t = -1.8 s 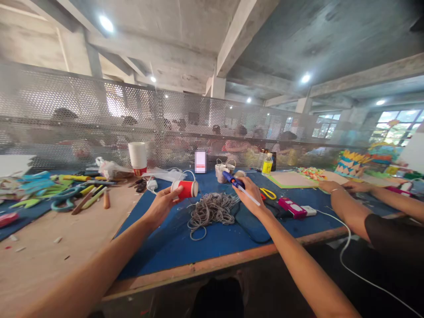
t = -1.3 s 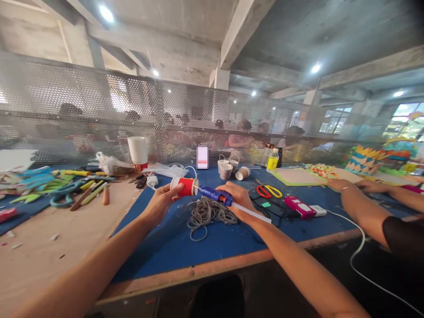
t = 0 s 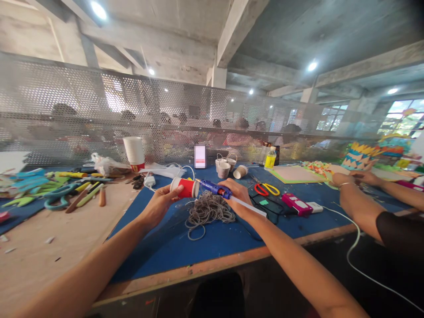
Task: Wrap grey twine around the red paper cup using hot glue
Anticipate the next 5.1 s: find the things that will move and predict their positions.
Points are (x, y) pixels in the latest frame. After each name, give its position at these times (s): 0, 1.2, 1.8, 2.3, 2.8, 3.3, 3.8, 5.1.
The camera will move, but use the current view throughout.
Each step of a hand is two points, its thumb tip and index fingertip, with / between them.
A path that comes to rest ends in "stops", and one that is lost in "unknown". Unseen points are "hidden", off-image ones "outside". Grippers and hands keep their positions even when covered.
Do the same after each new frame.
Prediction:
blue hot glue gun: (217, 190) (212, 198) (212, 197) (214, 195) (211, 200) (212, 196) (217, 189) (216, 192)
left hand: (184, 187)/(188, 186) (180, 186)/(178, 186) (183, 187)/(182, 188) (184, 188)/(183, 189) (181, 186)/(180, 185) (184, 188)/(182, 188) (186, 190)/(185, 187) (184, 187)/(188, 186)
right hand: (222, 192)/(216, 188) (218, 198)/(212, 196) (218, 197)/(212, 194) (220, 195)/(214, 193) (216, 200)/(213, 198) (218, 197)/(212, 195) (220, 192)/(217, 188) (219, 194)/(215, 191)

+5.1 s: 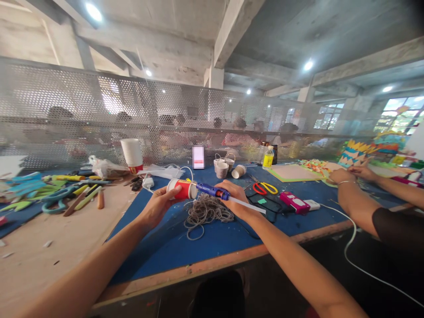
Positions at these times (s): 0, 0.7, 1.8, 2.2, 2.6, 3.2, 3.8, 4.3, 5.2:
small red paper cup: (182, 190) (184, 190) (185, 190) (183, 190) (183, 189) (174, 183) stops
blue hot glue gun: (215, 192) (215, 189) (229, 171) (208, 176) (212, 174) (210, 176) (209, 179) (203, 186) (204, 185)
left hand: (183, 187)/(186, 186) (184, 189)/(188, 189) (184, 191)/(186, 187) (182, 190)/(185, 185) (185, 191)/(186, 186) (179, 186)/(177, 182) (176, 184)/(174, 179) stops
right hand: (217, 194)/(214, 191) (218, 192)/(215, 189) (222, 176)/(220, 181) (200, 179)/(195, 181) (204, 179)/(201, 178) (202, 184)/(197, 182) (202, 186)/(203, 190) (199, 192)/(202, 197) (200, 191)/(204, 192)

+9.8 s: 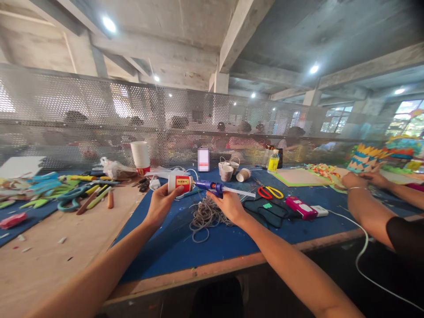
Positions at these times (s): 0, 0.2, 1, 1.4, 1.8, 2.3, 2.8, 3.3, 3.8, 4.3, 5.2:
small red paper cup: (181, 184) (180, 184) (179, 185) (178, 186) (181, 188) (183, 190) (184, 189) (186, 188) (189, 192) (188, 191) (192, 195)
blue hot glue gun: (211, 187) (210, 188) (210, 187) (227, 175) (239, 187) (240, 194) (248, 195) stops
grey twine: (210, 216) (210, 216) (210, 216) (210, 216) (210, 216) (210, 216) (210, 216) (213, 214) (214, 210) stops
left hand: (184, 186)/(185, 183) (184, 186)/(185, 183) (182, 185)/(183, 183) (179, 184)/(180, 182) (182, 185)/(182, 184) (185, 187)/(185, 185) (183, 185)/(186, 185) (187, 187)/(189, 186) (190, 191)/(193, 188) (191, 190)/(193, 188) (194, 195)/(198, 192)
right hand: (208, 193)/(210, 191) (207, 194)/(211, 191) (206, 193)/(208, 195) (226, 184)/(228, 176) (244, 194)/(243, 187) (244, 199)/(244, 192) (213, 195)/(209, 186) (202, 195)/(203, 196) (209, 181)/(209, 181) (205, 190)/(205, 191) (205, 187)/(206, 190)

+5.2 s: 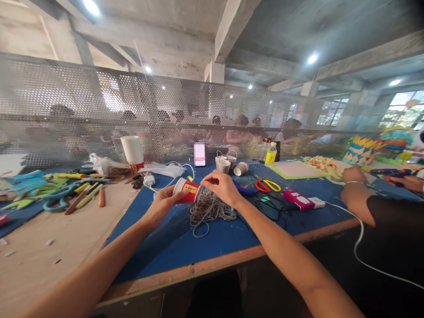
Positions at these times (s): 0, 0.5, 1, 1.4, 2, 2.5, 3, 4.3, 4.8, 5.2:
small red paper cup: (187, 191) (188, 191) (187, 191) (187, 191) (188, 192) (188, 192) (187, 188) (178, 183) stops
grey twine: (212, 208) (212, 208) (212, 208) (212, 208) (212, 208) (212, 208) (212, 209) (205, 214) stops
left hand: (189, 191)/(194, 188) (189, 191)/(194, 189) (189, 192)/(194, 188) (189, 192)/(194, 188) (189, 194)/(194, 188) (189, 194)/(195, 188) (186, 189)/(192, 184) (182, 184)/(183, 182) stops
right hand: (200, 183)/(202, 185) (201, 183)/(203, 185) (202, 184)/(202, 186) (202, 184)/(203, 186) (202, 186)/(204, 187) (203, 186)/(205, 188) (204, 180)/(201, 183) (198, 189)/(197, 185) (247, 193)/(243, 188) (246, 187)/(245, 182)

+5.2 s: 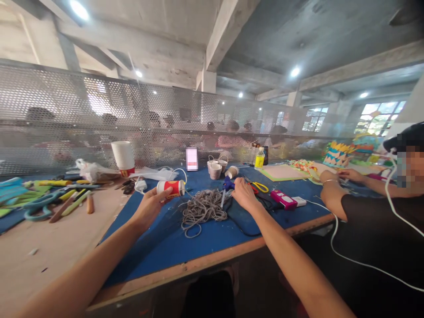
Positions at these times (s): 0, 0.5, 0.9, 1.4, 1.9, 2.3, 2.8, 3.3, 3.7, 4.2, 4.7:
blue hot glue gun: (230, 185) (210, 174) (196, 190) (196, 191) (196, 192) (196, 191) (196, 191) (196, 191) (197, 190) stops
right hand: (237, 189)/(236, 184) (205, 182)/(203, 180) (193, 196)/(197, 195) (194, 198)/(200, 196) (194, 199)/(201, 196) (195, 198)/(201, 196) (195, 199)/(202, 196) (195, 198)/(202, 196) (195, 198)/(202, 196) stops

